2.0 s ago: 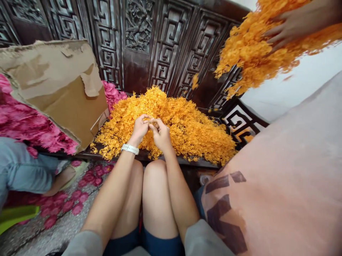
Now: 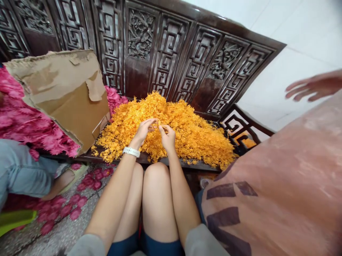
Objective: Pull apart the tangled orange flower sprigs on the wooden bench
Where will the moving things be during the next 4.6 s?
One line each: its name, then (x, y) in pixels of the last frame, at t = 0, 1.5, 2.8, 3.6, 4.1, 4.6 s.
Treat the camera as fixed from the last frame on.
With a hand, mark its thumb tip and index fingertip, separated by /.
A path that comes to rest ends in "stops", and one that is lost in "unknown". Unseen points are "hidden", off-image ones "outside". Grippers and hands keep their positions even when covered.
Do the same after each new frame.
orange flower sprig: (157, 124) (147, 126) (149, 126) (156, 124) (159, 126) (154, 120)
left hand: (155, 118)/(157, 121) (148, 116)/(146, 118) (148, 115)/(150, 117) (153, 119)/(153, 119) (157, 119)/(155, 122) (145, 112)/(144, 117)
right hand: (160, 125)/(158, 127) (148, 129)/(148, 131) (147, 133)/(148, 137) (156, 125)/(162, 123) (162, 127)/(161, 129) (182, 122)/(178, 123)

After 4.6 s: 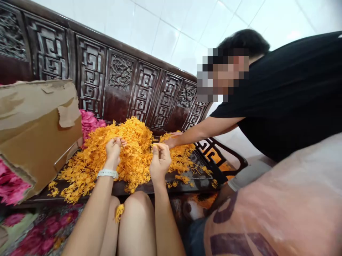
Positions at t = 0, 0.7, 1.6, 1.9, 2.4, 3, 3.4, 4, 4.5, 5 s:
branching orange flower sprig: hidden hidden hidden hidden hidden (134, 156) (135, 146) (140, 152) (136, 158) (134, 148)
left hand: (121, 135)/(121, 139) (130, 166)/(130, 150) outside outside (157, 159)/(154, 149) (129, 158)/(130, 153) (127, 147)/(129, 147) (133, 150)/(136, 153) (125, 149)/(129, 150) (131, 142)/(131, 145)
right hand: (156, 146)/(153, 146) (152, 177)/(150, 181) (159, 164)/(159, 165) (165, 162)/(165, 163) (167, 165)/(167, 166) (136, 156)/(136, 155) (141, 144)/(139, 144) (142, 150)/(140, 150) (147, 161)/(145, 159) (139, 147)/(137, 144)

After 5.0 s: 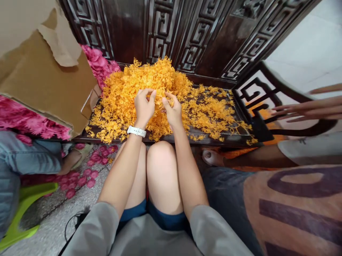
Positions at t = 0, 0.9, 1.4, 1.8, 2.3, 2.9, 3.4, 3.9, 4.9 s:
branching orange flower sprig: (159, 97) (164, 101) (166, 106) (160, 103) (155, 105) (150, 98) (165, 102) (161, 103) (165, 101)
left hand: (155, 90)/(155, 94) (170, 96)/(162, 105) (169, 99)/(168, 103) (165, 100)/(160, 100) (151, 95)/(149, 95) (148, 89)/(144, 92) (167, 99)/(165, 103) (155, 95)/(154, 97) (160, 93)/(160, 98)
right hand: (165, 95)/(162, 93) (167, 96)/(162, 96) (157, 103)/(157, 106) (156, 106)/(157, 107) (157, 107)/(160, 112) (177, 99)/(182, 93) (162, 103)/(164, 103) (164, 104)/(165, 114) (168, 103)/(170, 106)

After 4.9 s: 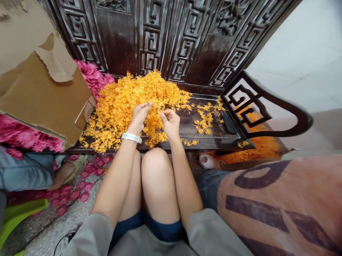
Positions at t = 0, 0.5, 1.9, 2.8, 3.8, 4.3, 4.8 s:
branching orange flower sprig: (157, 109) (142, 107) (165, 114) (148, 110) (168, 113) (167, 113) hidden
left hand: (152, 102)/(152, 106) (140, 99)/(141, 104) (165, 113)/(162, 114) (148, 104)/(145, 106) (173, 114)/(165, 114) (174, 114)/(168, 116) unknown
right hand: (159, 111)/(161, 114) (173, 126)/(170, 126) (168, 111)/(168, 114) (178, 110)/(169, 116) (175, 110)/(171, 110) (173, 115)/(170, 111) (162, 122)/(158, 122)

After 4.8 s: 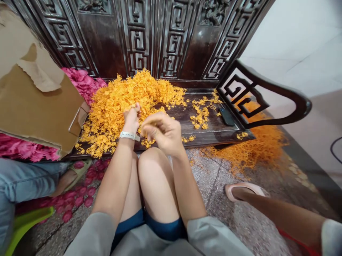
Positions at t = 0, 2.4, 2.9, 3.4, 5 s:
branching orange flower sprig: hidden (145, 109) (145, 108) (157, 118) (140, 116)
right hand: (147, 122)/(145, 122) (149, 105)/(150, 110) (145, 131)/(141, 131) (158, 119)/(159, 121) (189, 189)/(185, 194)

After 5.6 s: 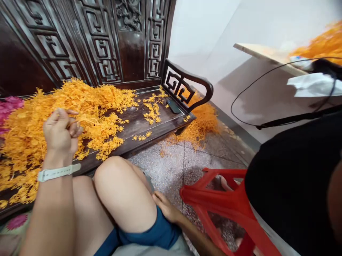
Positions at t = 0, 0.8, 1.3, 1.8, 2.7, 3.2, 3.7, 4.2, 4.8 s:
branching orange flower sprig: (81, 122) (142, 108) (141, 97) (128, 103) (113, 103) (119, 104) (124, 105) (127, 111) (121, 113)
left hand: (69, 104)/(78, 114) (130, 107)/(136, 113) (128, 98)/(132, 103) (124, 96)/(124, 102) (97, 89)/(101, 99) (108, 93)/(111, 102) (111, 94)/(110, 98) (126, 104)/(121, 104) (106, 104)/(104, 105)
right hand: (150, 199)/(153, 201) (164, 189)/(163, 198) (165, 145)/(161, 147) (134, 135)/(135, 140) (131, 171)/(131, 174) (134, 126)/(133, 126) (143, 111)/(141, 111) (128, 139)/(140, 146) (148, 116)/(143, 115)

